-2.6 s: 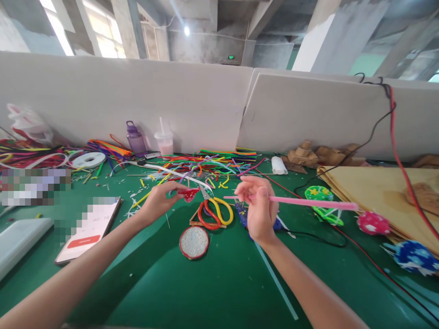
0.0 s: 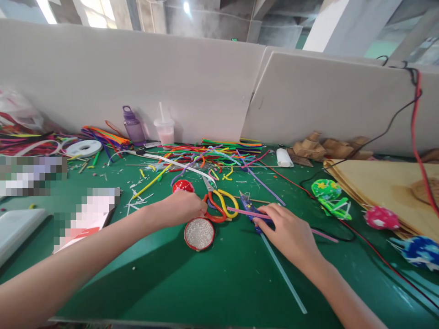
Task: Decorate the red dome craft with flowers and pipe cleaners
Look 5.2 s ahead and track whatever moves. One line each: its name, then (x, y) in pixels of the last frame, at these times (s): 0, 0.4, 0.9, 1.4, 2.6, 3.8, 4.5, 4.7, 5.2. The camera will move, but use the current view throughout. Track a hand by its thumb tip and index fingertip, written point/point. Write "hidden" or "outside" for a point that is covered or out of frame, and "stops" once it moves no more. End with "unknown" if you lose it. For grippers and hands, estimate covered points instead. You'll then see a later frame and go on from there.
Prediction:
pink pipe cleaner: (281, 222) (283, 223) (234, 228) (228, 225) (253, 212) (242, 214) (243, 205) (239, 206) (229, 212)
thick wooden stick: (199, 210) (199, 210) (197, 212) (166, 196) (207, 187) (223, 235) (199, 189) (196, 184) (211, 208)
left hand: (201, 211)/(198, 218) (197, 211)/(204, 219) (194, 214)/(198, 218) (151, 203)/(155, 202) (201, 205)/(202, 202) (202, 228)/(213, 232) (188, 196)/(193, 205) (184, 192)/(192, 202) (196, 212)/(195, 216)
right hand: (258, 216)/(259, 212) (262, 219)/(260, 210) (223, 226)/(217, 215) (220, 220)/(217, 218) (223, 207)/(216, 203) (217, 213)/(214, 216) (195, 215)/(195, 217) (198, 215)/(196, 218) (207, 218)/(207, 225)

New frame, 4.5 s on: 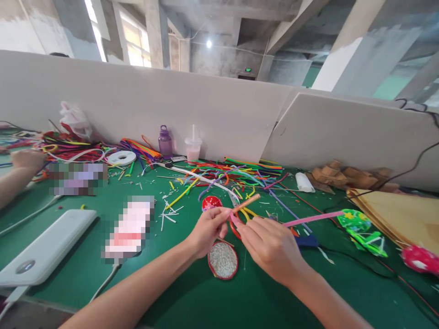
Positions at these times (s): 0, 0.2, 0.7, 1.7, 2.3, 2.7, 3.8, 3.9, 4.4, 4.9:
pink pipe cleaner: (289, 224) (284, 225) (271, 229) (288, 205) (270, 208) (296, 205) (286, 183) (291, 184) (286, 203) (331, 218)
thick wooden stick: (244, 205) (241, 200) (258, 224) (245, 202) (243, 198) (245, 203) (237, 225) stops
left hand: (233, 210)/(235, 219) (229, 206)/(234, 216) (241, 225)/(238, 230) (233, 210)/(233, 220) (235, 209)/(234, 213) (237, 214)/(234, 215) (271, 195)/(270, 205) (270, 192)/(268, 200) (250, 191)/(249, 196) (231, 217)/(232, 221)
right hand: (244, 228)/(240, 231) (243, 229)/(238, 232) (247, 233)/(247, 240) (247, 213)/(241, 219) (242, 210)/(239, 214) (261, 193)/(257, 196) (290, 183)/(281, 184) (284, 186)/(273, 187) (281, 201)/(276, 213) (283, 190)/(272, 196)

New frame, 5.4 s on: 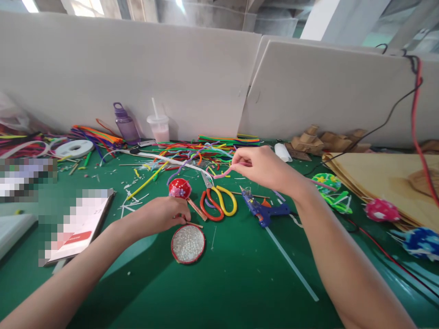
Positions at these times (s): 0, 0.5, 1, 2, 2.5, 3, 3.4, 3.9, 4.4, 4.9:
pink pipe cleaner: (231, 168) (229, 166) (229, 169) (250, 185) (239, 185) (212, 194) (238, 183) (232, 185) (244, 179) (229, 187)
thin wooden stick: (194, 225) (194, 212) (203, 183) (199, 182) (198, 181) (206, 200) (205, 204) (202, 191) (202, 195) (208, 199)
left hand: (185, 219)/(190, 225) (190, 212)/(191, 214) (206, 195)/(203, 188) (208, 211)/(205, 213) (196, 189)/(195, 187) (197, 207)/(194, 207) (205, 208)/(203, 207) (194, 199)/(196, 201) (204, 202)/(207, 202) (199, 207)/(204, 207)
right hand: (235, 167)/(237, 171) (234, 164)/(234, 172) (211, 182)/(213, 189) (201, 198)/(208, 200) (202, 196)/(205, 203) (202, 196)/(210, 202) (205, 197)/(210, 207) (205, 197)/(208, 203) (206, 194)/(208, 203) (209, 196)/(208, 202)

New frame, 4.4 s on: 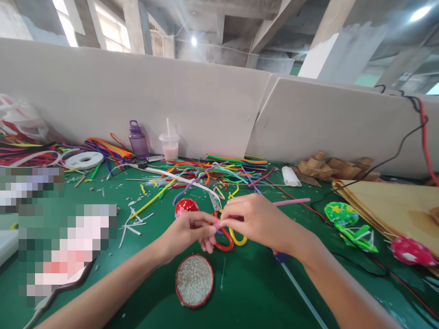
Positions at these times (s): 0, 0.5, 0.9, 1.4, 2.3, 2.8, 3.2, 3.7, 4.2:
pink pipe cleaner: (264, 207) (249, 214) (258, 207) (230, 228) (232, 226) (245, 200) (245, 198) (258, 204) (260, 207)
thin wooden stick: (216, 219) (224, 227) (218, 221) (227, 234) (226, 229) (216, 209) (212, 207) hidden hidden
left hand: (219, 229)/(221, 228) (216, 236)/(220, 236) (218, 224)/(222, 222) (218, 240)/(221, 242) (219, 236)/(218, 243) (208, 217)/(213, 217) (207, 216)/(209, 217) (213, 217)/(215, 211) (216, 220)/(207, 220)
right hand: (223, 220)/(224, 230) (226, 223)/(224, 229) (226, 217)/(226, 228) (228, 217)/(227, 224) (230, 219)/(230, 226) (228, 209)/(222, 212) (225, 206)/(220, 207) (224, 207)/(221, 210) (217, 217)/(218, 217)

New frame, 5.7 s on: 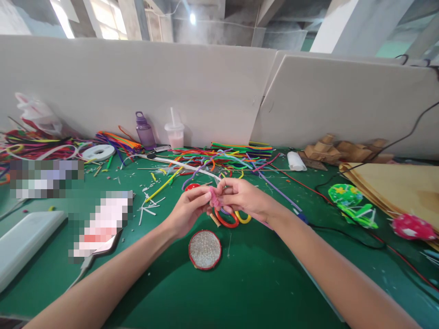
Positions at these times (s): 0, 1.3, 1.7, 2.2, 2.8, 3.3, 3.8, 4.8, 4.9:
pink pipe cleaner: (218, 199) (236, 189) (238, 192) (234, 197) (227, 211) (220, 208) (216, 205) stops
left hand: (213, 194)/(219, 195) (212, 195)/(212, 203) (211, 195)/(213, 199) (212, 197)/(212, 200) (215, 202)/(213, 210) (217, 205)/(217, 212) (212, 195)/(217, 208) (216, 202)/(214, 213) (217, 203)/(214, 213)
right hand: (216, 202)/(219, 196) (246, 158)/(239, 156) (246, 160)/(242, 143) (236, 169)/(228, 168) (221, 194)/(213, 192) (221, 199)/(212, 203) (223, 195)/(214, 202) (222, 203)/(215, 207) (222, 204)/(215, 208)

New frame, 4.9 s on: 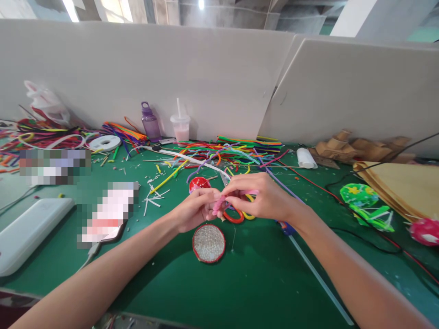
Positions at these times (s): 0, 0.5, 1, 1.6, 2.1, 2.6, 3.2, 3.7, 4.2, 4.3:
pink pipe cleaner: (222, 201) (222, 202) (228, 199) (230, 208) (234, 195) (229, 196) (229, 203) (232, 213) (234, 217) (235, 219)
left hand: (223, 197)/(219, 207) (226, 198)/(220, 203) (230, 203)/(224, 199) (226, 200)/(226, 196) (222, 193)/(226, 188) (222, 191)/(223, 185) (224, 196)/(226, 191) (226, 202)/(229, 193) (227, 205)/(232, 191) (228, 207)/(232, 191)
right hand: (228, 198)/(221, 201) (229, 194)/(225, 201) (230, 194)/(229, 200) (227, 190)/(229, 195) (238, 169)/(232, 165) (239, 180)/(227, 182) (235, 188)/(227, 195) (232, 193)/(226, 203) (231, 194)/(227, 201) (229, 198)/(227, 204)

